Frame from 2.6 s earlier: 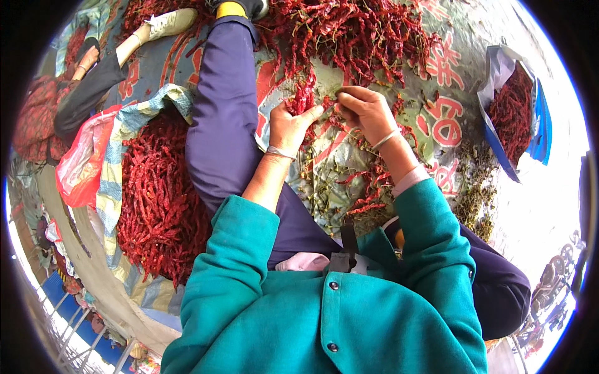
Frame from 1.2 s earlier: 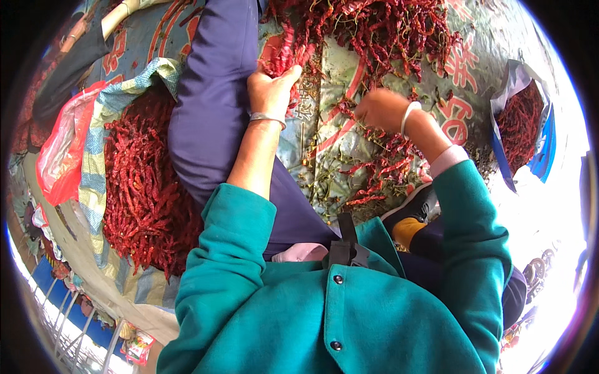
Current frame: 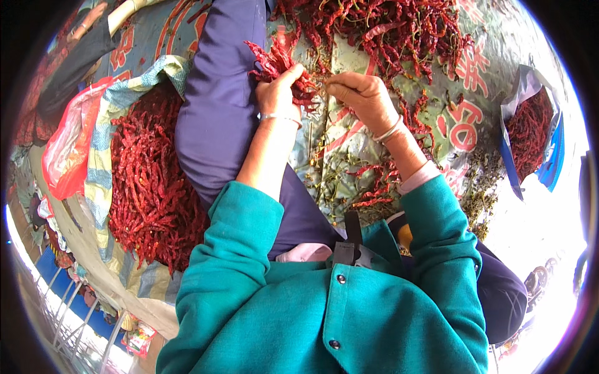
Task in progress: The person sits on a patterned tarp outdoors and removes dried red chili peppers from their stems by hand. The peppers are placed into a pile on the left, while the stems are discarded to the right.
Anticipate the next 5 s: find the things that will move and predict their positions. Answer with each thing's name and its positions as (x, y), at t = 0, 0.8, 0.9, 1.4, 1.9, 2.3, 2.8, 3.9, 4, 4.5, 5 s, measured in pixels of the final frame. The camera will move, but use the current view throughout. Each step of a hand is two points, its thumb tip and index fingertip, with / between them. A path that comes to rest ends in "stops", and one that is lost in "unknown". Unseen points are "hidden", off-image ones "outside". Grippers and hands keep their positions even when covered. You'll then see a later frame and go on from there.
bunch of dried red chilies: (283, 69) (301, 70) (289, 72) (285, 65) (285, 66) (272, 65) (295, 69) (292, 61) (291, 61) (305, 71) (312, 91)
large dried red chili: (379, 31) (379, 31) (379, 31) (379, 31) (379, 31) (379, 31) (379, 31) (379, 31) (377, 30) (363, 65) (332, 106)
left hand: (295, 67)/(288, 63) (317, 77)/(309, 71) (309, 75)/(303, 69) (304, 68)/(295, 57) (306, 67)/(297, 60) (293, 68)/(280, 61) (314, 77)/(307, 69) (313, 67)/(300, 54) (312, 68)/(300, 55) (327, 76)/(322, 70) (336, 103)/(335, 100)
right hand: (329, 98)/(322, 91) (320, 93)/(325, 89) (320, 94)/(325, 89) (316, 42)/(326, 41) (321, 73)/(320, 70) (294, 42)/(307, 43) (319, 82)/(318, 75) (352, 57)/(366, 60) (356, 42)/(375, 47) (361, 86)/(354, 79) (344, 129)/(340, 121)

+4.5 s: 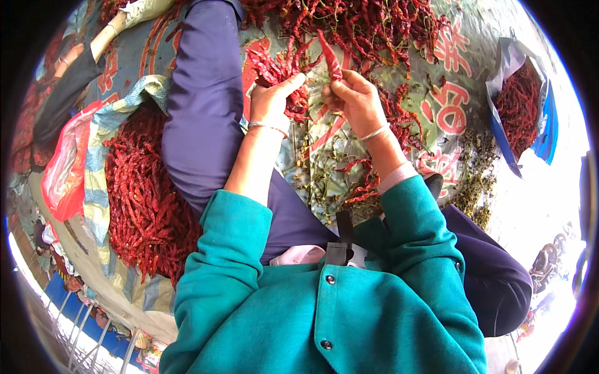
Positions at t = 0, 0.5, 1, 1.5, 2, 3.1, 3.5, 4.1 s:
bunch of dried red chilies: (281, 73) (287, 92) (228, 190) hidden hidden hidden hidden hidden
bunch of dried red chilies: hidden hidden hidden hidden hidden (335, 113) (335, 109) (312, 111)
large dried red chili: (330, 58) (297, 100) hidden hidden hidden hidden hidden hidden
left hand: (303, 75)/(298, 70) (312, 100)/(312, 97) (218, 188)/(195, 188) (138, 223)/(114, 229) (147, 247)/(117, 241) (345, 121)/(349, 126) (345, 123)/(345, 127) (328, 108)/(324, 108)
right hand: (338, 80)/(331, 75) (323, 125)/(318, 118) (341, 112)/(339, 114) (369, 133)/(367, 128) (349, 52)/(350, 48) (347, 108)/(343, 107) (349, 110)/(349, 110) (365, 105)/(371, 103)

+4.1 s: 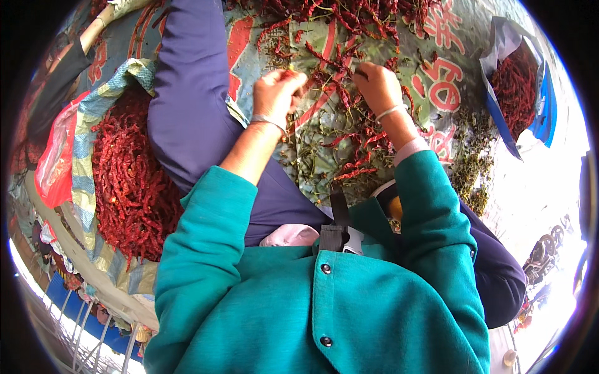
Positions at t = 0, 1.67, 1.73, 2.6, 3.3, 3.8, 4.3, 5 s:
bunch of dried red chilies: (294, 84) (269, 53) (269, 52) (292, 64) (306, 66) (293, 65) (264, 75) (274, 67)
left hand: (310, 80)/(307, 80) (275, 42)/(275, 47) (275, 45)/(273, 46) (306, 69)/(304, 61) (323, 73)/(318, 61) (301, 66)/(302, 62) (279, 57)/(273, 67) (296, 64)/(291, 61)
right hand: (351, 78)/(357, 77) (291, 140)/(290, 139) (306, 140)/(303, 137) (320, 44)/(322, 36) (330, 54)/(325, 55) (348, 62)/(346, 60) (314, 52)/(303, 45) (299, 78)/(302, 69)

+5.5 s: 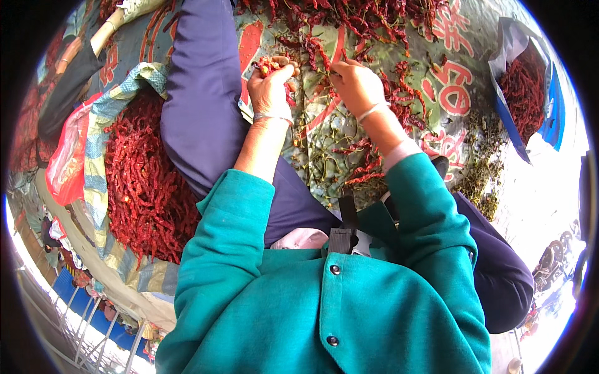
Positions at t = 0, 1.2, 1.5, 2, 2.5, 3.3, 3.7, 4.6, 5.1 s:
bunch of dried red chilies: (274, 71) (287, 69) (303, 76) (294, 75) (303, 81) (263, 90) (303, 104) (288, 92) (270, 81)
slender wrinkled red chili: hidden (324, 45) (324, 45) (326, 49) (319, 80) hidden hidden hidden hidden
curved dried red chili: hidden hidden hidden hidden hidden (330, 64) (330, 100) hidden hidden
left hand: (289, 67)/(283, 60) (305, 69)/(301, 66) (317, 85)/(315, 72) (312, 77)/(308, 79) (317, 88)/(314, 88) (269, 75)/(276, 76) (321, 108)/(323, 104) (295, 85)/(298, 89) (276, 72)/(280, 75)
right hand: (335, 80)/(334, 75) (335, 85)/(343, 87) (331, 68)/(342, 63) (341, 64)/(343, 63) (333, 98)/(335, 96) (345, 89)/(338, 92) (340, 116)/(332, 118) (359, 136)/(361, 129) (353, 75)/(353, 70)

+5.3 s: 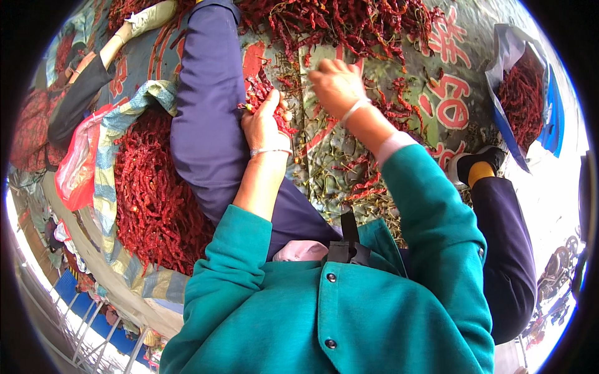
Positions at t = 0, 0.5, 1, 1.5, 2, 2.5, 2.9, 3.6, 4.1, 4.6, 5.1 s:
bunch of dried red chilies: (265, 97) (255, 94) (280, 95) (295, 94) (293, 95) (281, 93) (292, 93) (303, 99) (307, 102) (299, 101) (298, 100)
thin dried red chili: hidden (341, 93) (338, 91) (316, 108) (313, 107) hidden hidden hidden hidden hidden hidden
left hand: (271, 89)/(275, 93) (267, 84)/(267, 88) (291, 84)/(292, 92) (307, 92)/(305, 94) (308, 89)/(309, 92) (287, 86)/(291, 94) (302, 86)/(301, 92) (311, 93)/(312, 92) (318, 99)/(319, 100) (308, 98)/(312, 103) (306, 92)/(313, 99)
right hand: (321, 88)/(314, 77) (365, 145)/(353, 128) (345, 100)/(344, 92) (321, 116)/(320, 114) (326, 109)/(326, 112) (319, 119)/(320, 118) (362, 57)/(369, 47) (332, 110)/(334, 99) (326, 89)/(323, 89) (360, 76)/(362, 74) (352, 79)/(361, 73)

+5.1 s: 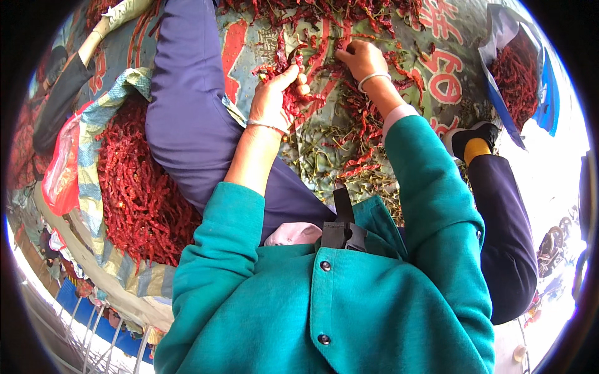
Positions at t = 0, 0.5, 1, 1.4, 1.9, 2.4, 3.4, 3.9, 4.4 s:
bunch of dried red chilies: (284, 75) (281, 77) (277, 80) (308, 90) (287, 90) (312, 67) (293, 85) (301, 84) (311, 65)
left hand: (292, 67)/(300, 73) (293, 69)/(296, 72) (293, 69)/(296, 73) (330, 95)/(325, 85) (318, 95)/(311, 82) (330, 64)/(333, 65) (311, 78)/(310, 80) (321, 78)/(317, 76) (336, 72)/(325, 63)
right hand: (340, 53)/(350, 47) (345, 53)/(344, 42) (354, 58)/(356, 42) (336, 104)/(345, 70) (318, 63)/(314, 55) (343, 58)/(348, 54) (347, 95)/(339, 84) (338, 84)/(335, 78) (375, 56)/(371, 56)

